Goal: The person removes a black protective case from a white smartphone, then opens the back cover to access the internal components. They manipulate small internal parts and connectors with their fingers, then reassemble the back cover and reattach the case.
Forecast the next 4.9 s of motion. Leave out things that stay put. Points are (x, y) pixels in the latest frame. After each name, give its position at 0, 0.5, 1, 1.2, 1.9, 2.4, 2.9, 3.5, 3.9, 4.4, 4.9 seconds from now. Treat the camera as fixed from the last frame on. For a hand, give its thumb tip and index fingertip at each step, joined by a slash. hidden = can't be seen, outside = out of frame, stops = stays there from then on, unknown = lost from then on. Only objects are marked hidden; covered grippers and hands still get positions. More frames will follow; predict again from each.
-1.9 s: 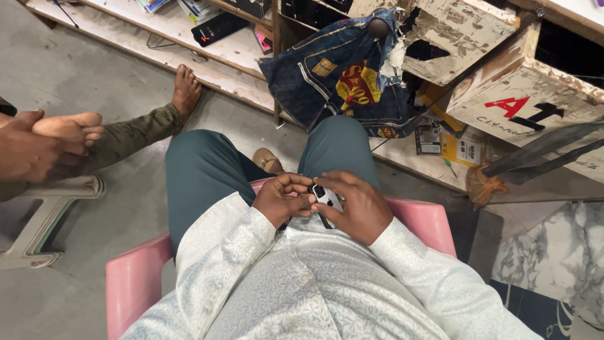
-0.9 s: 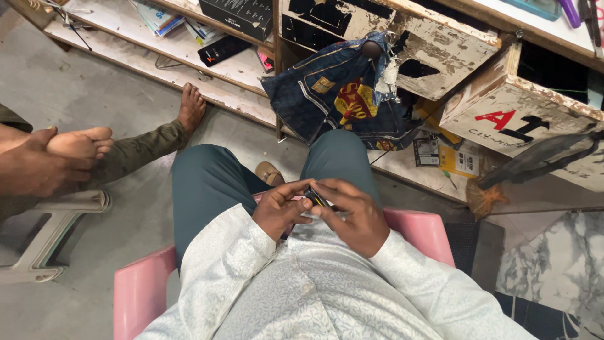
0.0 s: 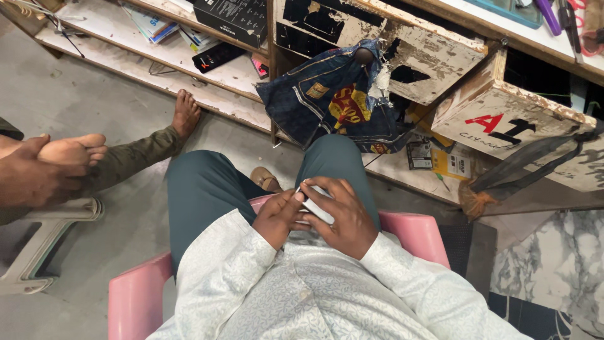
small white smartphone: (317, 204) (325, 225) (321, 224) (322, 226) (295, 201) (296, 202) (301, 194) (301, 197) stops
left hand: (298, 194)/(311, 195) (316, 212)/(321, 211) (315, 208)/(320, 209) (314, 213)/(315, 210) (293, 194)/(293, 187) (293, 191)/(296, 183) (298, 202)/(287, 168) (301, 209)/(292, 175) (301, 210)/(293, 177) (301, 209)/(294, 177) (300, 211)/(289, 167)
right hand: (308, 221)/(303, 186) (319, 204)/(318, 202) (318, 203)/(313, 200) (318, 205)/(316, 201) (303, 239)/(302, 193) (311, 223)/(304, 202) (309, 214)/(312, 182) (310, 217)/(306, 189) stops

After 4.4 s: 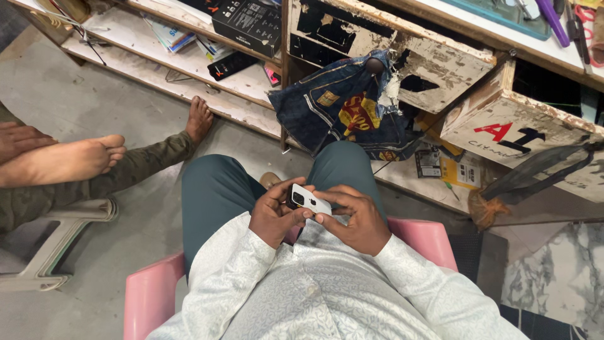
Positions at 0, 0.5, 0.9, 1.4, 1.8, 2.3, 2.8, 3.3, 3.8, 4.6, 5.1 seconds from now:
left hand: (308, 211)/(302, 180) (307, 212)/(297, 170) (303, 214)/(297, 172) (308, 209)/(298, 171) (308, 210)/(302, 184) (301, 205)/(303, 195) (300, 212)/(302, 199) (300, 199)/(314, 206) (310, 213)/(304, 213) (312, 213)/(310, 208) (310, 207)/(308, 197)
right hand: (318, 217)/(314, 195) (317, 219)/(316, 193) (316, 221)/(310, 198) (317, 217)/(313, 193) (311, 236)/(308, 198) (318, 218)/(318, 204) (322, 217)/(318, 201) (324, 216)/(311, 198) (322, 209)/(319, 201) (317, 215)/(325, 207) (322, 207)/(322, 202)

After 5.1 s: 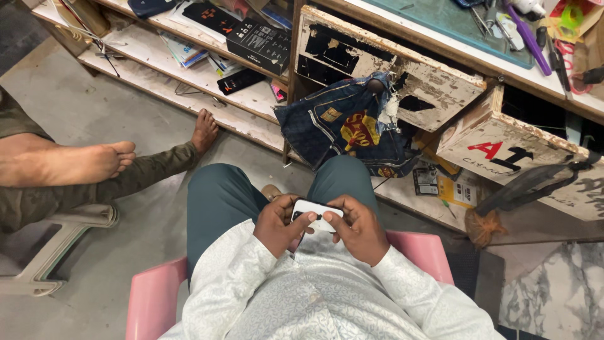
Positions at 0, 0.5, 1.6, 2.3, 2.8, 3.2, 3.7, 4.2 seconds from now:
small white smartphone: (317, 216) (311, 221) (325, 209) (337, 201) (321, 200) (314, 202) (342, 210) (339, 203)
left hand: (314, 214)/(312, 205) (310, 215)/(308, 218) (321, 192)/(325, 193) (329, 194)/(330, 184) (305, 183)/(310, 167) (310, 185)/(321, 173) (334, 187)/(349, 171) (351, 211)/(344, 182)
right hand: (326, 214)/(326, 210) (348, 201)/(379, 157) (352, 226)/(334, 200) (348, 218)/(342, 193) (337, 233)/(337, 190) (391, 218)/(395, 221) (334, 246)/(356, 177) (337, 238)/(351, 179)

